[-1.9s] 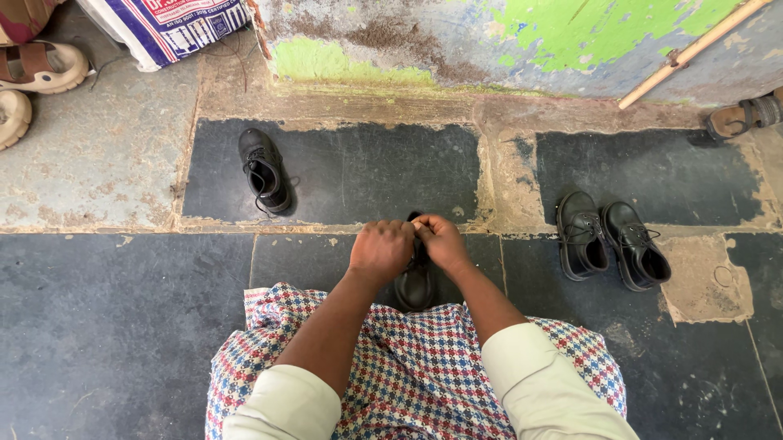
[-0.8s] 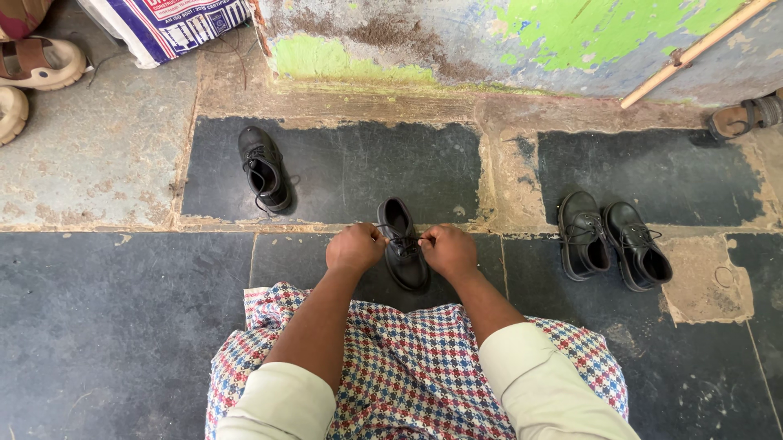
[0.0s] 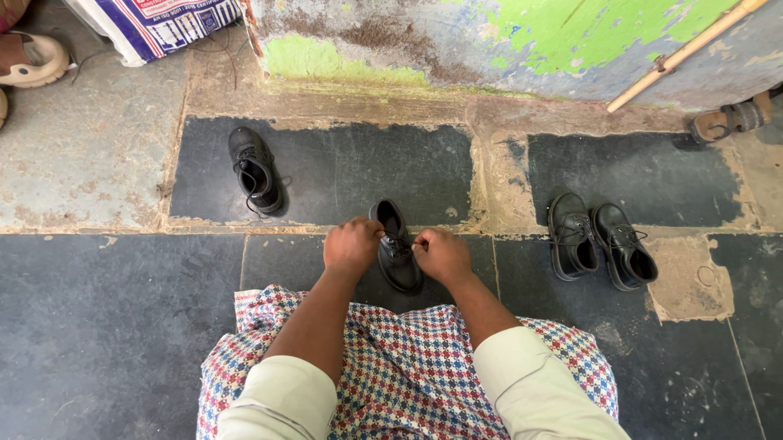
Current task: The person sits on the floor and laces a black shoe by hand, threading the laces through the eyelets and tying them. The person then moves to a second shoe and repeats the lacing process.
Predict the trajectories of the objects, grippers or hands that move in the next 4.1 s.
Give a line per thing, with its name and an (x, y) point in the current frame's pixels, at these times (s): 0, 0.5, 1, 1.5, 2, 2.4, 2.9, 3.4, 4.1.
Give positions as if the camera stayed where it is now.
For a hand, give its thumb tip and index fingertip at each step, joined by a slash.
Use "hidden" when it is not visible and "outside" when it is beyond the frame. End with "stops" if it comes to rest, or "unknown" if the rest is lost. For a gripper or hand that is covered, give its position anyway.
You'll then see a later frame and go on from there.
black lace-up shoe: (395, 247) (399, 248) (398, 247) (398, 248) (402, 249) (410, 245) (411, 230) (411, 230) (396, 241)
left hand: (381, 232)/(379, 231) (387, 240)/(375, 227) (384, 236)/(386, 230) (373, 240)/(375, 242) (384, 251)/(378, 247) (426, 266)/(417, 268) (394, 246)/(378, 253) (399, 257)/(385, 244) (395, 235)/(386, 233)
right hand: (415, 247)/(420, 246) (417, 247)/(422, 244) (416, 248)/(421, 244) (427, 238)/(429, 238) (421, 232)/(424, 231) (415, 226)/(414, 220) (432, 228)/(438, 223) (410, 246)/(423, 245) (407, 252)/(413, 241)

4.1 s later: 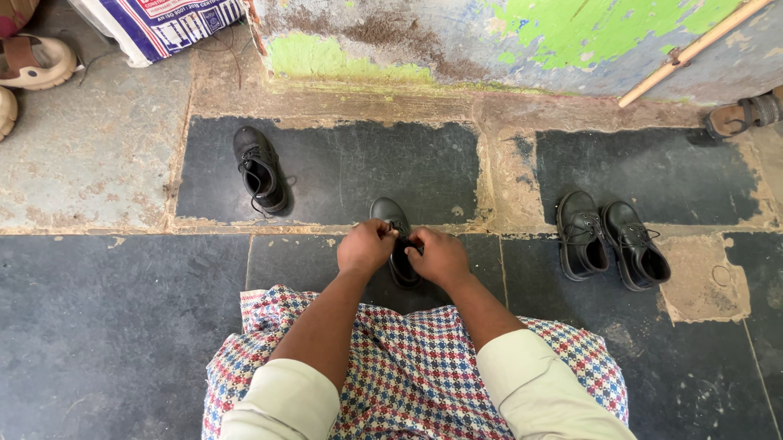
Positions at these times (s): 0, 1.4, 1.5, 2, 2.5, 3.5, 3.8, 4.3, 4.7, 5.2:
left hand: (395, 234)/(386, 232) (395, 241)/(380, 251) (392, 232)/(379, 246) (360, 188)/(354, 189) (393, 253)/(389, 230) (392, 231)/(394, 234) (395, 239)/(394, 239) (404, 245)/(400, 245) (405, 239)/(402, 239) (410, 236)/(402, 237)
right hand: (407, 252)/(413, 240) (415, 241)/(417, 237) (415, 241)/(418, 237) (417, 238)/(422, 239) (420, 229)/(419, 233) (398, 255)/(405, 249) (398, 247)/(402, 246) (409, 230)/(406, 233) (410, 229)/(407, 233) (414, 222)/(410, 223)

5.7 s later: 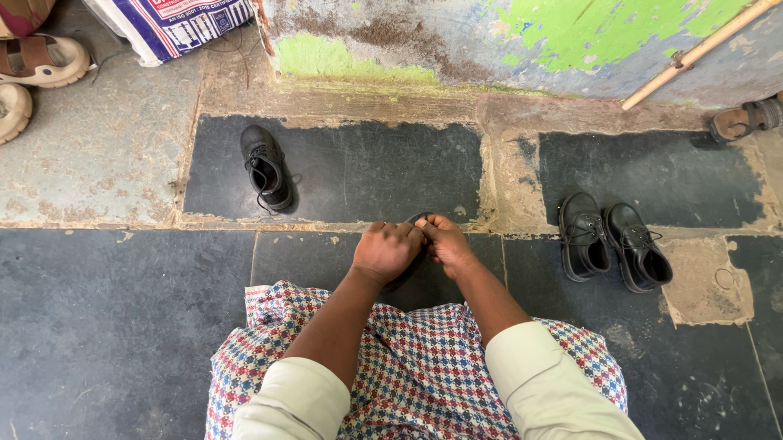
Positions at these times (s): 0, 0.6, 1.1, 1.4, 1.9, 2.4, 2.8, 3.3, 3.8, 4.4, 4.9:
black lace-up shoe: (410, 249) (415, 251) (395, 234) (402, 243) (401, 243) (403, 242) (404, 240) (406, 241) (406, 241) (406, 237) (367, 182)
left hand: (416, 238)/(408, 241) (420, 247)/(417, 242) (397, 231)/(401, 240) (406, 235)/(407, 241) (388, 238)/(381, 238) (395, 248)/(395, 235) (390, 243)/(381, 243) (402, 252)/(389, 245) (389, 239)/(387, 243) (400, 229)/(389, 229) (305, 165)/(305, 168)
right hand: (419, 220)/(421, 229) (415, 233)/(410, 233) (417, 231)/(415, 222) (411, 240)/(413, 233) (426, 238)/(428, 237) (415, 236)/(415, 231) (424, 239)/(426, 230) (424, 234)/(425, 230) (427, 234)/(427, 231) (409, 257)/(420, 229) (373, 193)/(374, 179)

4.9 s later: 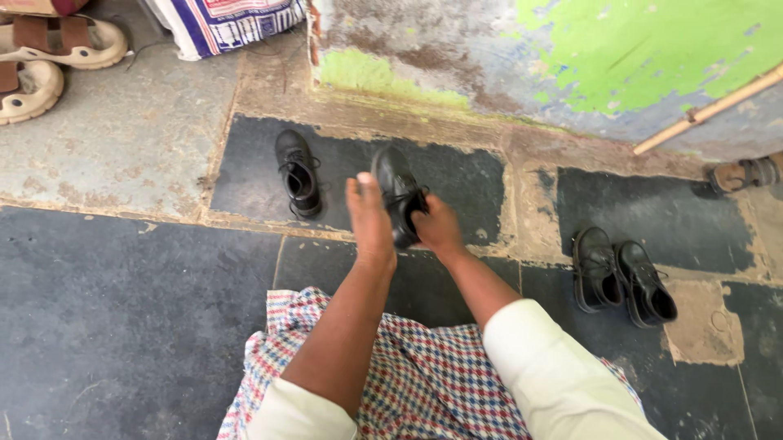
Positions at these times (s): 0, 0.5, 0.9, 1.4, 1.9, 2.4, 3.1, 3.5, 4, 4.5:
black lace-up shoe: (401, 196) (344, 176) stops
black lace-up shoe: (596, 269) (596, 269) (596, 269) (596, 269) (596, 269) (603, 250) (451, 246) (448, 247) (445, 248) (444, 255)
left hand: (363, 176)/(353, 178) (282, 182)/(294, 169) (348, 189)/(361, 187) (399, 286)/(379, 262) (513, 307)/(488, 274) (479, 261)/(461, 248) (445, 243)/(431, 232) (449, 282)/(438, 266) (438, 258)/(435, 248) (440, 256)/(435, 254)
right hand: (414, 208)/(416, 194) (352, 195)/(360, 168) (409, 251)/(419, 220) (506, 321)/(521, 285) (590, 273)/(598, 258) (595, 271)/(607, 266) (445, 283)/(455, 279) (470, 257)/(470, 249) (458, 265)/(460, 241) (453, 274)/(454, 245)

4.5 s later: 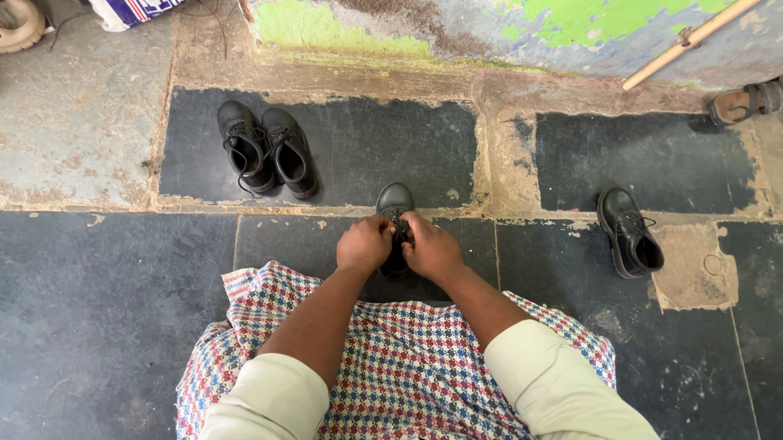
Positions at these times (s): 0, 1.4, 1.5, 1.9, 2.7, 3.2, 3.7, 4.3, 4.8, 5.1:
left hand: (391, 230)/(387, 228) (386, 226)/(379, 227) (382, 220)/(378, 222) (382, 228)/(379, 218) (390, 227)/(381, 231) (382, 217)/(378, 206) (391, 227)/(381, 217) (312, 169)/(303, 159) (389, 248)/(374, 243) (392, 252)/(373, 250)
right hand: (406, 248)/(405, 218) (400, 246)/(407, 220) (400, 247)/(407, 220) (403, 247)/(409, 220) (403, 248)/(409, 221) (405, 247)/(410, 219) (404, 248)/(410, 220) (404, 245)/(410, 217) (399, 241)/(395, 230) (401, 238)/(402, 231)

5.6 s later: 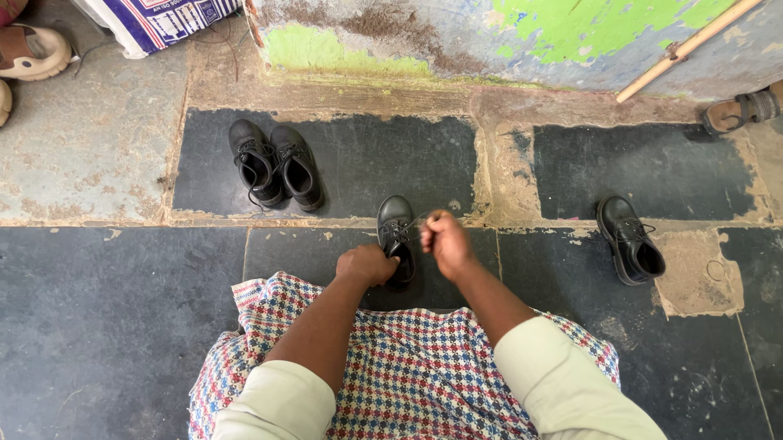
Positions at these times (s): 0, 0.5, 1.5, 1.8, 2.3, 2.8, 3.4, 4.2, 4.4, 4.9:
left hand: (398, 260)/(382, 280) (397, 247)/(388, 238) (398, 248)/(396, 239) (399, 246)/(394, 241) (388, 232)/(389, 228) (393, 238)/(390, 235) (392, 242)/(388, 236) (382, 216)/(388, 218) (335, 190)/(322, 177) (399, 264)/(377, 260)
right hand: (433, 223)/(433, 224) (443, 207)/(470, 188) (406, 250)/(408, 231) (407, 251)/(410, 232) (405, 255)/(411, 231) (406, 254)/(411, 231) (405, 255)/(411, 232) (412, 248)/(419, 227) (413, 247)/(419, 227) (403, 249)/(403, 238)

